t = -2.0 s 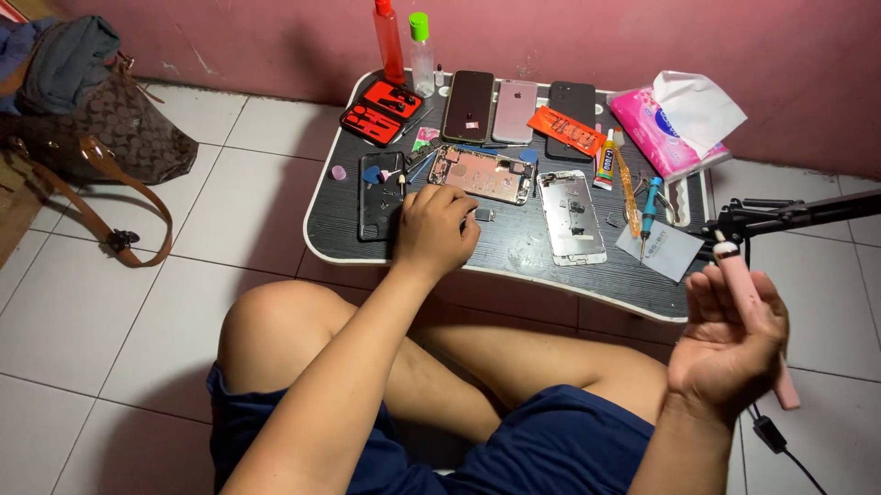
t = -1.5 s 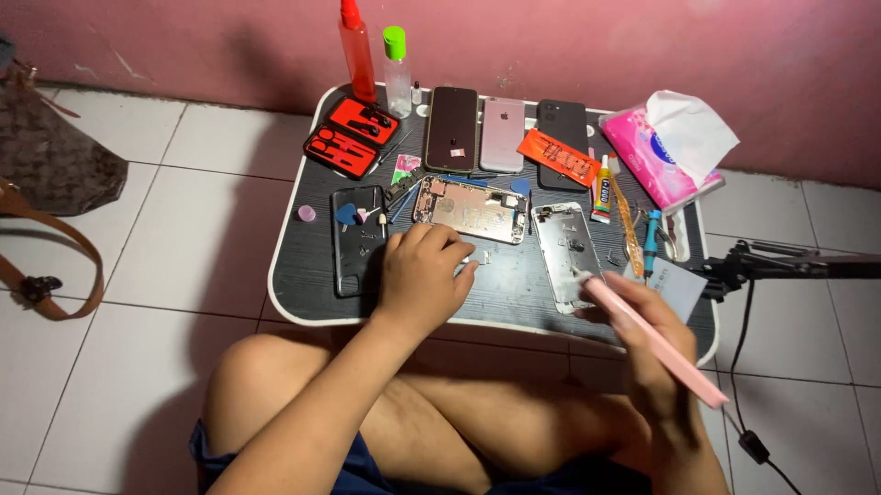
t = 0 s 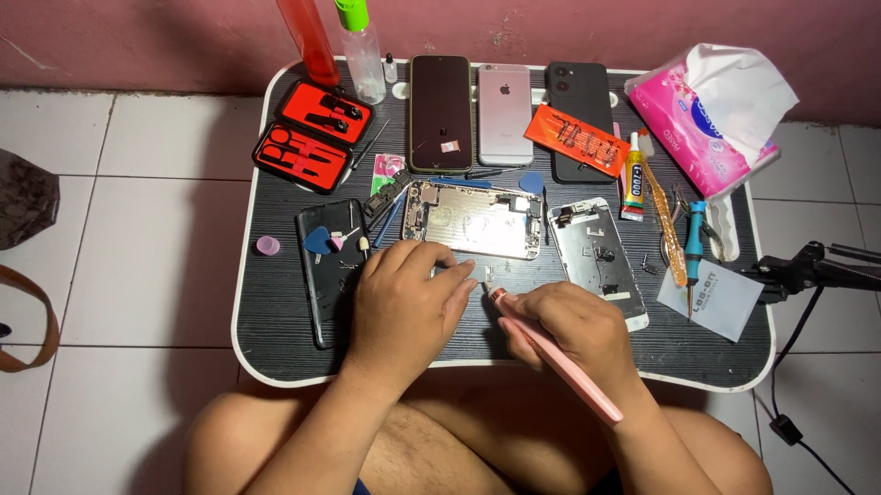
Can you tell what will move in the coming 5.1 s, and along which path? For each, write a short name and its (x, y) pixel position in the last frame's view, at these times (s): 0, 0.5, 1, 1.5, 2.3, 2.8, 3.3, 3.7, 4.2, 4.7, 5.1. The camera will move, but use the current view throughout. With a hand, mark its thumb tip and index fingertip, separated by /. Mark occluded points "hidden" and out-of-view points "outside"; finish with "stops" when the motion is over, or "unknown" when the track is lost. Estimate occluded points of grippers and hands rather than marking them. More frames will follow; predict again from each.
pink pen-shaped rotary tool: (555, 356) (557, 357) (558, 354) (559, 352) (553, 355) (544, 352) (556, 361) (536, 350) (536, 351) (544, 350) (554, 345)
left hand: (467, 279)/(468, 273) (467, 280)/(468, 272) (467, 280)/(470, 272) (467, 280)/(470, 272) (464, 280)/(465, 266) (386, 427)/(369, 441) outside/(572, 491) (463, 284)/(462, 260) (461, 279)/(466, 265) stops
right hand: (508, 313)/(522, 317) (508, 314)/(523, 316) (510, 310)/(526, 314) (511, 311)/(524, 314) (503, 325)/(514, 306) (501, 324)/(511, 308) (512, 331)/(520, 318) (499, 333)/(506, 302) (510, 324)/(516, 314) (518, 320)/(525, 313) (522, 321)/(525, 302)

